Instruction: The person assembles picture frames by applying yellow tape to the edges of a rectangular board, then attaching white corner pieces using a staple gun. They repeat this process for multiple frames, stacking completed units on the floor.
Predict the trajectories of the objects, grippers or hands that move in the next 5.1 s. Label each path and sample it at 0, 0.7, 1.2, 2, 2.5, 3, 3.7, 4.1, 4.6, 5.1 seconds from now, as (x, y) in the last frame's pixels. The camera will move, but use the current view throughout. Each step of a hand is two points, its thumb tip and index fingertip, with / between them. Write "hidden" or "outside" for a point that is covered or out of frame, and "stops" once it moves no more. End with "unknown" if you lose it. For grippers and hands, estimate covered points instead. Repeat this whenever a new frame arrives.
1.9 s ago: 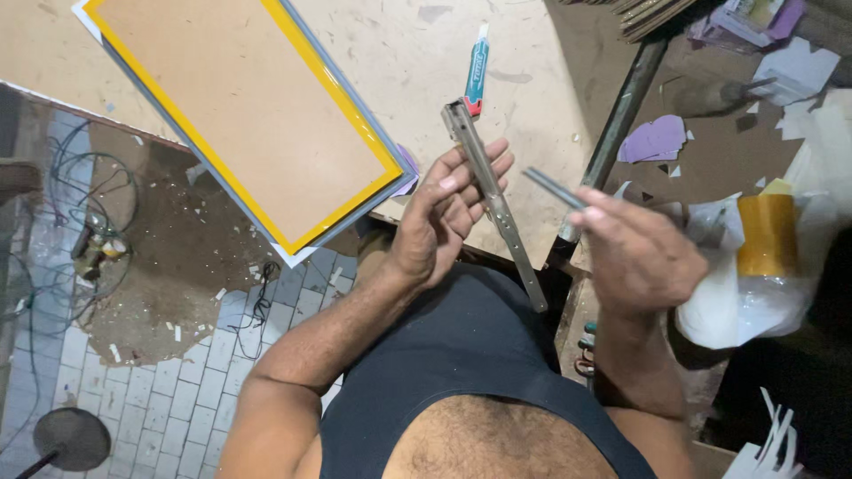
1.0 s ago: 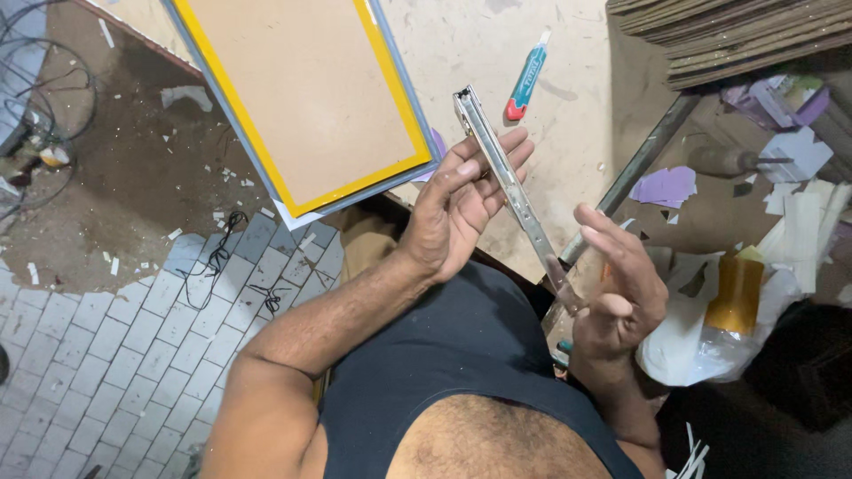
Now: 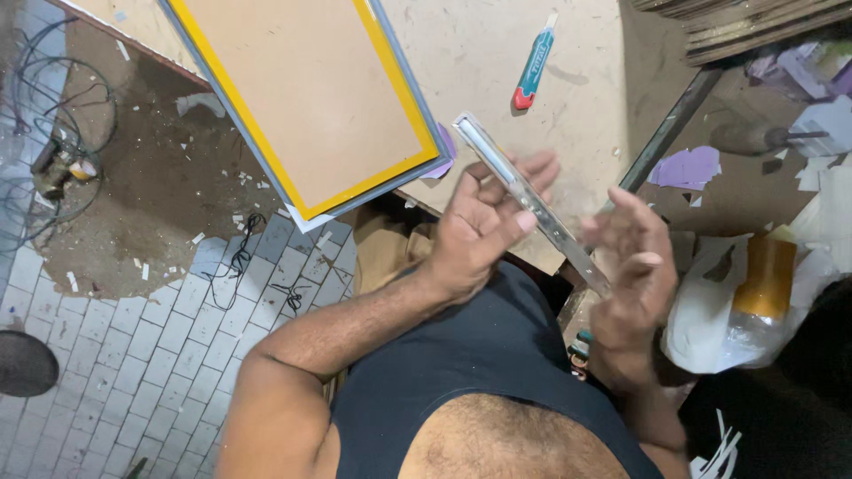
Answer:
metal staple gun with yellow and black grip: (501, 168) (533, 184) (532, 185) (484, 183) (458, 176) (456, 174) (809, 70) stops
grey picture frame with yellow tape and white corners: (306, 93) (306, 93) (306, 93) (306, 93) (306, 93) (306, 93) (294, 45) outside (650, 203) outside
purple and white paper corner piece: (442, 153) (442, 153) (449, 142) (437, 152) (431, 158) (428, 158) (437, 128) (536, 98) (741, 327) hidden
left hand: (531, 225)/(521, 161) (545, 225)/(549, 170) (465, 178)/(455, 145) (426, 171)/(430, 153) (426, 170)/(425, 156) (426, 174)/(425, 157) (258, 107)/(248, 112) (343, 82)/(345, 75) (498, 206)/(511, 188) (525, 456)/(525, 440)
right hand: (629, 250)/(594, 203) (666, 275)/(622, 157) (526, 170)/(536, 184) (467, 190)/(492, 190) (442, 184)/(466, 184) (435, 177)/(460, 179) (485, 210)/(504, 193) (482, 258)/(501, 252) (504, 358)/(526, 362) outside

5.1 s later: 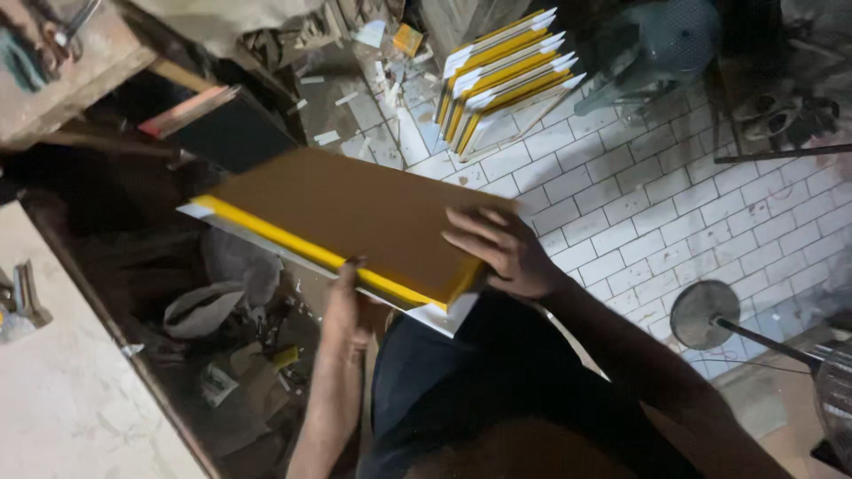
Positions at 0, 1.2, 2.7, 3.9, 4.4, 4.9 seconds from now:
grey picture frame with yellow tape and white corners: (353, 229) (465, 113) (532, 196) stops
grey picture frame with brown backing board: hidden hidden outside outside (32, 287) outside
left hand: (356, 259)/(363, 247) (281, 349)/(267, 345) (241, 318)/(236, 311) outside (102, 470)/(74, 432) outside
right hand: (475, 273)/(453, 229) (466, 103)/(474, 109) outside outside (196, 229)/(193, 230) (160, 448)/(178, 440)

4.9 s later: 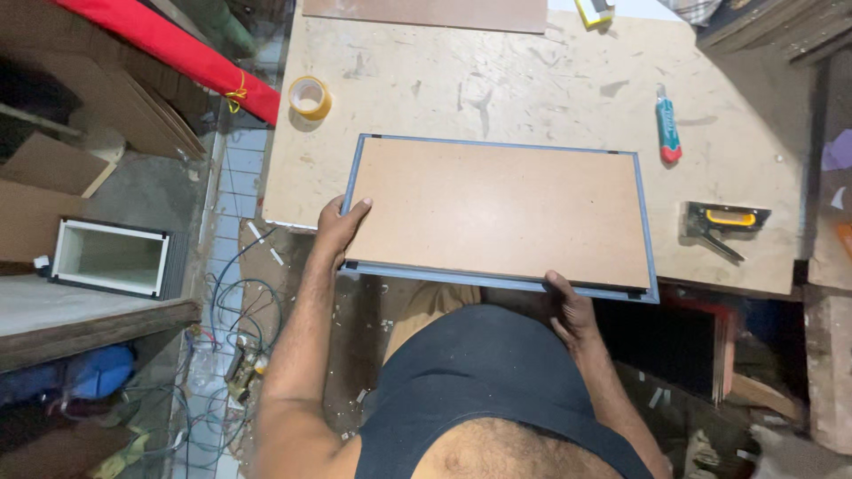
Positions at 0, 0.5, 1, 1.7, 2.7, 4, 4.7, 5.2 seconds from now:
grey picture frame with brown backing board: (498, 213) (477, 153) (486, 175) (447, 310) stops
roll of yellow tape: (310, 98) (310, 98) (328, 110) (517, 268) (526, 374) (526, 352) (536, 337) (544, 331)
teal and red utility knife: (667, 128) (667, 128) (667, 128) (667, 128) (667, 128) (667, 128) (655, 206) (570, 313)
left hand: (370, 202)/(368, 200) (351, 133)/(329, 111) (338, 101)/(328, 82) (531, 259)/(517, 234) (539, 369)/(525, 361) (528, 342)/(526, 347) (534, 335)/(531, 337) (527, 336)/(528, 334)
right hand: (554, 276)/(551, 287) (519, 232)/(514, 253) (600, 220)/(629, 221) (557, 247)/(554, 222) (559, 229)/(562, 223) (556, 363)/(519, 326) (624, 246)/(631, 242) (548, 347)/(557, 335)

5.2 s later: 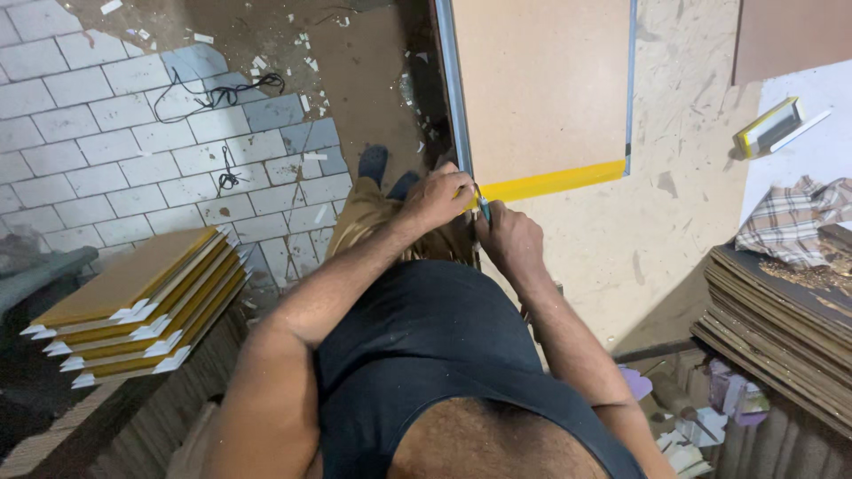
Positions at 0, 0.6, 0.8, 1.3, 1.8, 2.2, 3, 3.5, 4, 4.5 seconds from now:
roll of yellow tape: (461, 200) (460, 184) (448, 168) (479, 141) (439, 154) (439, 160) (541, 221) (578, 143) outside outside
teal and red utility knife: (485, 213) (536, 210) (559, 116) (582, 167) stops
left hand: (471, 188)/(469, 188) (473, 183)/(469, 178) (466, 178)/(458, 155) (499, 191)/(506, 157) (447, 184)/(463, 171) (447, 196)/(464, 172) (543, 233)/(555, 209) (581, 166)/(638, 157) outside outside
right hand: (478, 214)/(493, 216) (520, 214)/(537, 215) (546, 135)/(567, 112) (521, 186)/(514, 167) (577, 164)/(576, 149) (494, 190)/(484, 175) (566, 230)/(587, 214) (572, 158)/(583, 154) (540, 217)/(539, 219) (540, 242)/(541, 245)

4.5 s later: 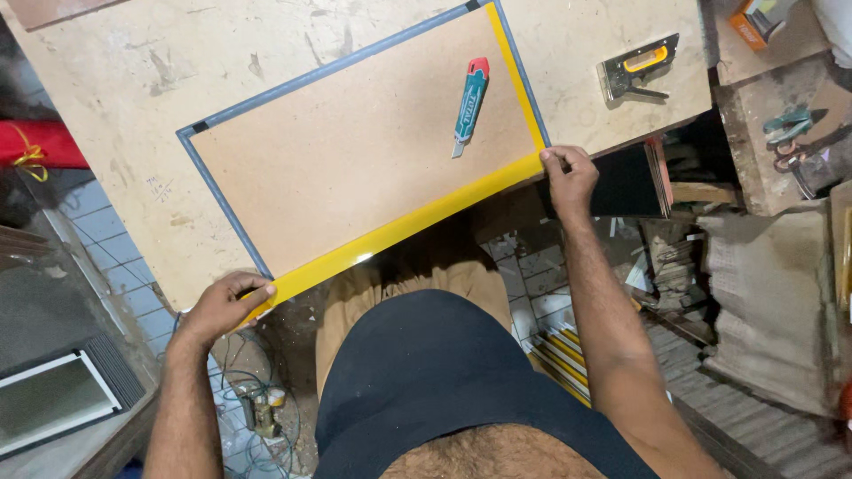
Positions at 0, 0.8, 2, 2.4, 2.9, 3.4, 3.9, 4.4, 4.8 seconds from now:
roll of yellow tape: (248, 306) (280, 305) (268, 307) (274, 310) (280, 304) (280, 303) (262, 295) (263, 257) (274, 236)
teal and red utility knife: (470, 104) (470, 104) (470, 104) (378, 185) (329, 292) (352, 262) (332, 136) stops
left hand: (271, 294)/(271, 294) (296, 283)/(289, 291) (284, 294)/(279, 301) (292, 299)/(285, 299) (284, 295)/(285, 291) (283, 296)/(283, 294) (282, 293)/(253, 280) (319, 268)/(284, 250) (313, 248)/(299, 232)
right hand: (548, 153)/(551, 151) (548, 138)/(562, 130) (497, 124)/(495, 96) (365, 205)/(374, 196) (309, 322)/(313, 305) (315, 297)/(320, 279) (311, 277)/(285, 272) (371, 236)/(350, 227) (529, 109)/(514, 101)

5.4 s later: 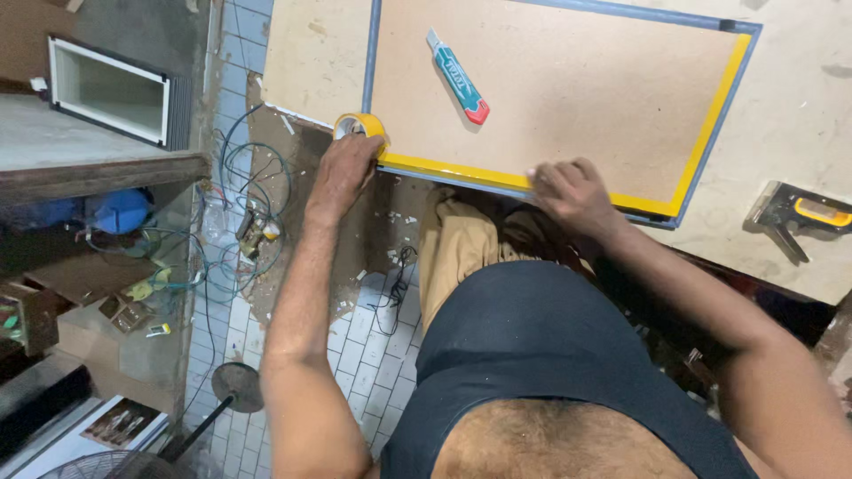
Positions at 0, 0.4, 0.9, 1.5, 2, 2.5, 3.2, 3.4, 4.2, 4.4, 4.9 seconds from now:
roll of yellow tape: (359, 133) (346, 201) (391, 217) (436, 255) (447, 234) (450, 225) (452, 208) (439, 218) (429, 214) (434, 209) (407, 225)
teal and red utility knife: (458, 80) (458, 80) (458, 80) (458, 80) (458, 80) (458, 80) (458, 80) (543, 104) (494, 198) (499, 196) hidden
left hand: (371, 161)/(379, 139) (371, 202)/(346, 184) (403, 216)/(390, 203) (450, 238)/(435, 229) (459, 228)/(455, 229) (458, 218)/(454, 218) (464, 197)/(459, 212) (449, 204)/(448, 213) (439, 204)/(442, 208) (444, 202)/(446, 205) (432, 221)/(402, 215)
right hand: (535, 193)/(532, 174) (396, 185)/(382, 168) (403, 200)/(401, 185) (471, 100)/(484, 97) (468, 71)/(474, 69) (477, 62)/(486, 58) (448, 201)/(445, 140) (477, 165)/(499, 96) (468, 221)/(469, 206) (472, 221)/(477, 205) (483, 205)/(469, 195)

